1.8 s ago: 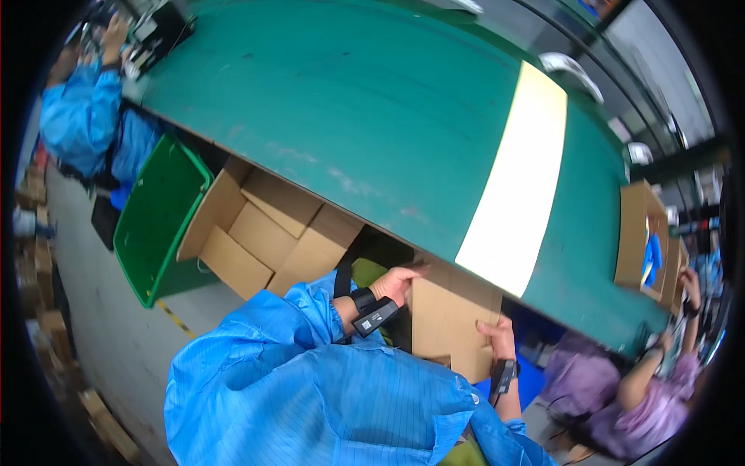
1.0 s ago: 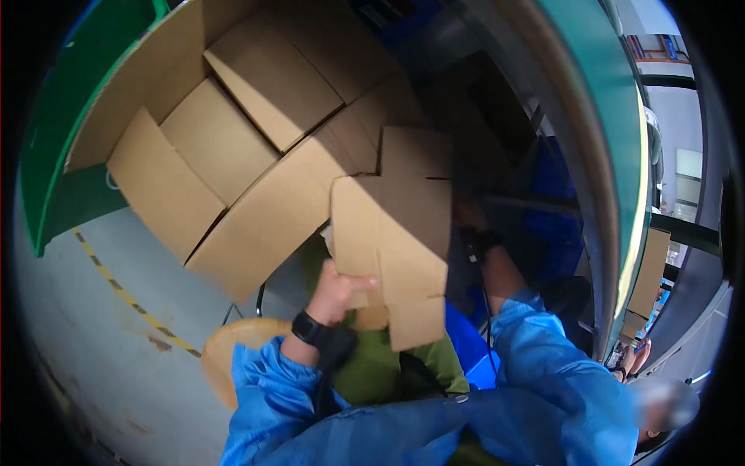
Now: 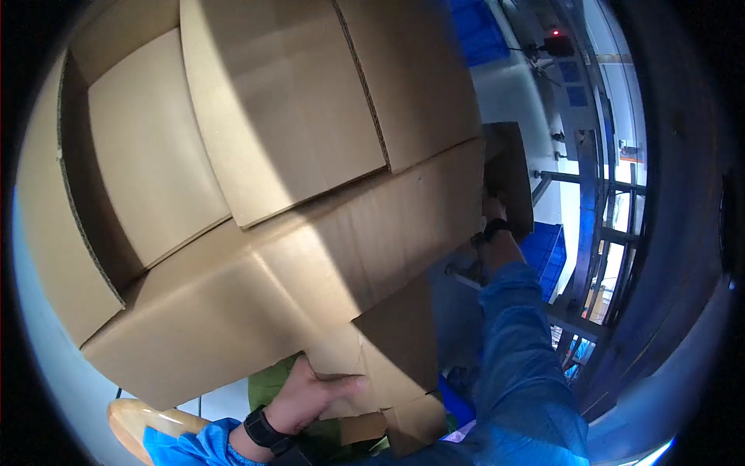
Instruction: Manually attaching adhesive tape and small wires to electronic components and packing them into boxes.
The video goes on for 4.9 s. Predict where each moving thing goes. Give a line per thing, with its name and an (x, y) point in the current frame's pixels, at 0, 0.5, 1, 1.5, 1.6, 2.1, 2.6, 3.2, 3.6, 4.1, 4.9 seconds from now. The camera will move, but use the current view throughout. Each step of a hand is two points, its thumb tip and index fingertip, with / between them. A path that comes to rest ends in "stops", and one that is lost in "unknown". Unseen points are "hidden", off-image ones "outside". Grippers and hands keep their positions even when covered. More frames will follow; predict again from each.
flattened cardboard piece with flaps: (384, 355) (449, 346) (424, 292) hidden hidden hidden hidden hidden hidden hidden hidden
dark brown open carton: (508, 175) (423, 252) (410, 243) (445, 272) (438, 273) (476, 245) (489, 221) hidden hidden hidden hidden
cardboard box of blue batteries: (285, 107) (285, 107) (285, 107) (285, 107) (285, 107) (285, 107) (285, 107) (285, 107) (285, 107) (273, 74) (263, 118)
cardboard box lid: (289, 103) (289, 103) (289, 103) (289, 103) (289, 103) (289, 103) (289, 103) (289, 103) (289, 103) (290, 66) (274, 112)
left hand: (361, 385)/(355, 356) (429, 385)/(435, 365) (408, 345)/(408, 330) (382, 305)/(382, 277) (380, 293)/(375, 271) (408, 281)/(406, 278) (321, 372)/(316, 357) (244, 404)/(235, 397) (237, 379)/(237, 372) (235, 79)/(213, 93) (201, 78)/(206, 91)
right hand: (470, 201)/(475, 197) (460, 320)/(467, 298) unknown

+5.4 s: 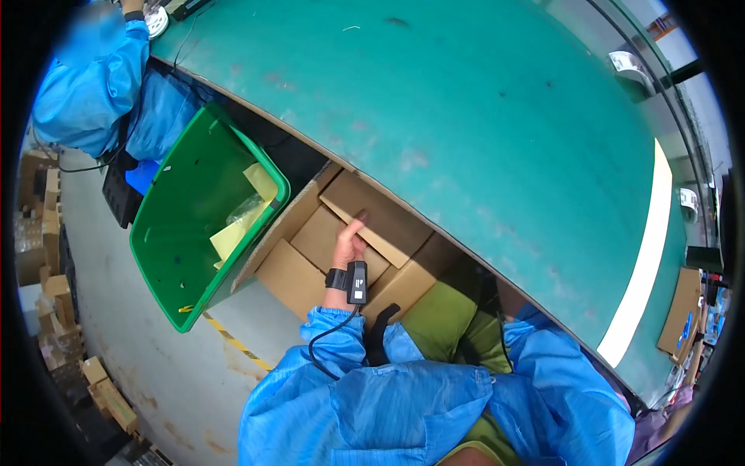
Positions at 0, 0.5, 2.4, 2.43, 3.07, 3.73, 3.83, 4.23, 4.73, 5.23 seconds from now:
cardboard box of blue batteries: (376, 218) (351, 234) (538, 122) (539, 120) (548, 124) (541, 106) (546, 111) (564, 130) (567, 130) (572, 127)
cardboard box lid: (380, 211) (357, 223) (545, 97) (546, 97) (556, 95) (551, 79) (557, 88) (574, 112) (580, 113) (586, 115)
left hand: (360, 218)/(360, 208) (331, 244)/(322, 232) (445, 176)/(440, 107) (442, 179)/(442, 116) (436, 189)/(429, 183) (457, 32)/(454, 26) (478, 16)/(478, 21) (481, 45)/(461, 48) (473, 97)/(467, 71) (455, 101)/(460, 61)
right hand: (402, 240)/(405, 230) (435, 225)/(433, 219) (597, 212)/(625, 143) (585, 210)/(619, 131) (514, 163)/(536, 140) (543, 176)/(520, 109) (564, 202)/(543, 142) (626, 229)/(628, 179) (603, 259)/(612, 247) (572, 281)/(595, 265)

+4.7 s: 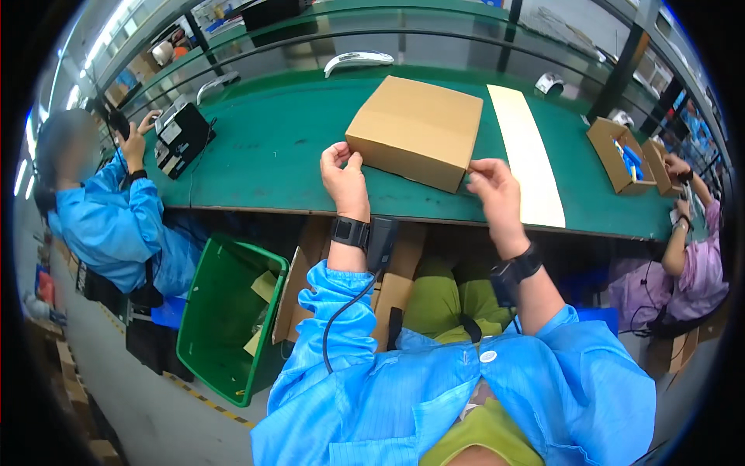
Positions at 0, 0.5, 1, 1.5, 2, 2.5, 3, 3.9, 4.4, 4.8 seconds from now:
cardboard box of blue batteries: (414, 134) (418, 130) (436, 132) (443, 131) (445, 129) (443, 129) (439, 140) (437, 138) (442, 138) (431, 145)
cardboard box lid: (416, 120) (419, 118) (436, 121) (443, 119) (442, 117) (439, 119) (440, 128) (435, 124) (441, 129) (434, 134)
left hand: (355, 154)/(345, 144) (346, 161)/(339, 141) (372, 184)/(377, 168) (400, 194)/(399, 175) (406, 171)/(392, 153) (405, 146)/(388, 145) (481, 183)/(475, 182) (506, 190)/(498, 170) (381, 175)/(377, 168) (366, 96)/(371, 92)
right hand: (473, 174)/(475, 164) (459, 197)/(464, 178) (482, 177)/(492, 159) (510, 139)/(509, 135) (506, 118)/(517, 129) (505, 122)/(507, 135) (440, 62)/(453, 75) (404, 53)/(418, 71) (397, 84)/(411, 80) (385, 73)/(404, 80)

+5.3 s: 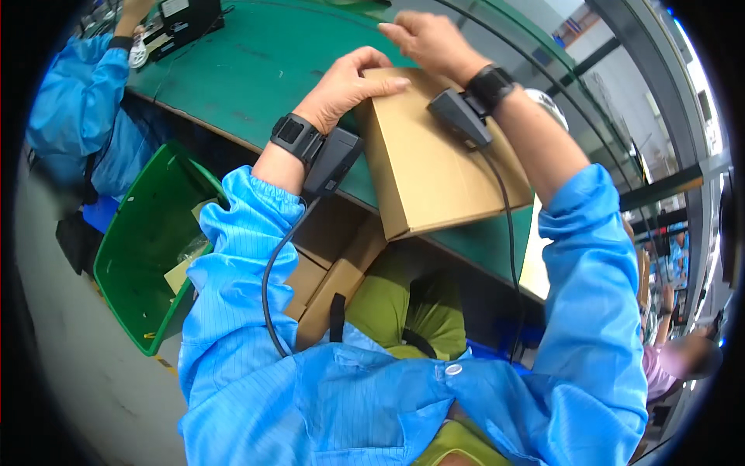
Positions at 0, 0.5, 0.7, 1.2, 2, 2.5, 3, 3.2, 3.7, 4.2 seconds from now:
cardboard box of blue batteries: (436, 157) (438, 160) (452, 151) (449, 150) (450, 163) (469, 144) (469, 144) (459, 143) (448, 157) (458, 161)
cardboard box lid: (446, 154) (445, 147) (458, 136) (455, 133) (471, 143) (501, 60) (457, 133) (492, 83) (456, 97) (576, 94)
left hand: (406, 86)/(397, 75) (365, 76)/(359, 91) (393, 113)/(386, 111) (386, 154)/(383, 122) (386, 171)/(372, 150) (397, 132)/(367, 96) (406, 104)/(407, 84) (455, 66)/(436, 56) (440, 86)/(426, 80) (419, 44)/(401, 42)
right hand: (383, 28)/(398, 36) (463, 209)/(473, 219) (511, 180)/(514, 181) (499, 180)/(533, 150) (407, 27)/(419, 69) outside (567, 37)/(530, 24) (493, 38)/(486, 17) (431, 6)/(424, 41) outside

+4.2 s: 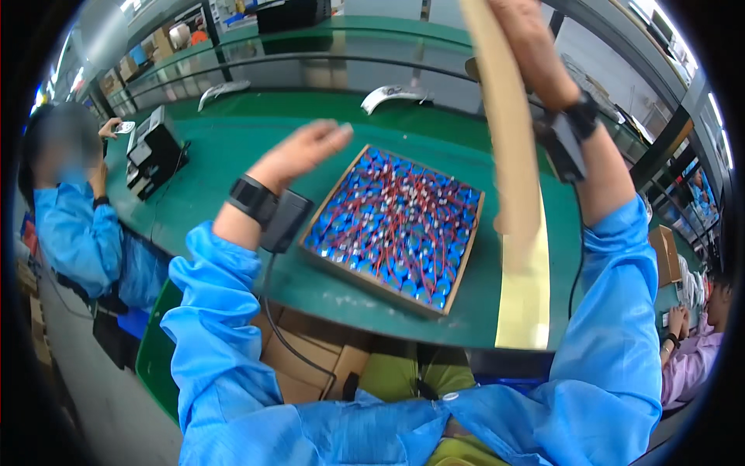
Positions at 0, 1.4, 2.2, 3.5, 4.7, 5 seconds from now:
cardboard box lid: (510, 128) (395, 383) (409, 432) (406, 417) hidden hidden
left hand: (348, 135)/(343, 130) (348, 393)/(350, 378) (395, 437)/(396, 390) (371, 409)/(370, 407) (382, 349)/(385, 349) (361, 375)/(360, 376)
right hand: outside/(459, 6) (445, 391)/(439, 373) (452, 408)/(445, 394) (449, 419)/(450, 416) (438, 285)/(435, 281) (458, 301)/(457, 297)

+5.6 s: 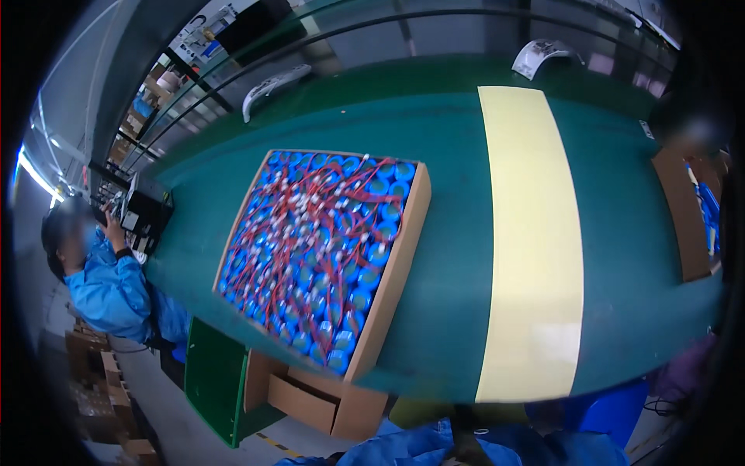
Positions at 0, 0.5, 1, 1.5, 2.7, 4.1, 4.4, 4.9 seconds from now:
long yellow adhesive tape sheet: (536, 239) (536, 239) (536, 239) (530, 236) (521, 218) (554, 234) (547, 231) (565, 249)
small yellow tape piece: hidden hidden hidden hidden hidden (578, 359) (598, 345) (655, 287)
left hand: (149, 317)/(158, 325) (330, 447)/(332, 448) (276, 383)/(272, 375) (299, 312)/(260, 299) (567, 292)/(559, 289) (536, 376)/(557, 357) (541, 389)/(566, 372) (303, 225)/(302, 210)
right hand: (509, 308)/(508, 303) (524, 355)/(525, 350) (510, 433)/(504, 419) (550, 354)/(573, 304) (577, 316)/(590, 294) (600, 340)/(594, 343) (613, 329)/(609, 329) (668, 284)/(664, 281)

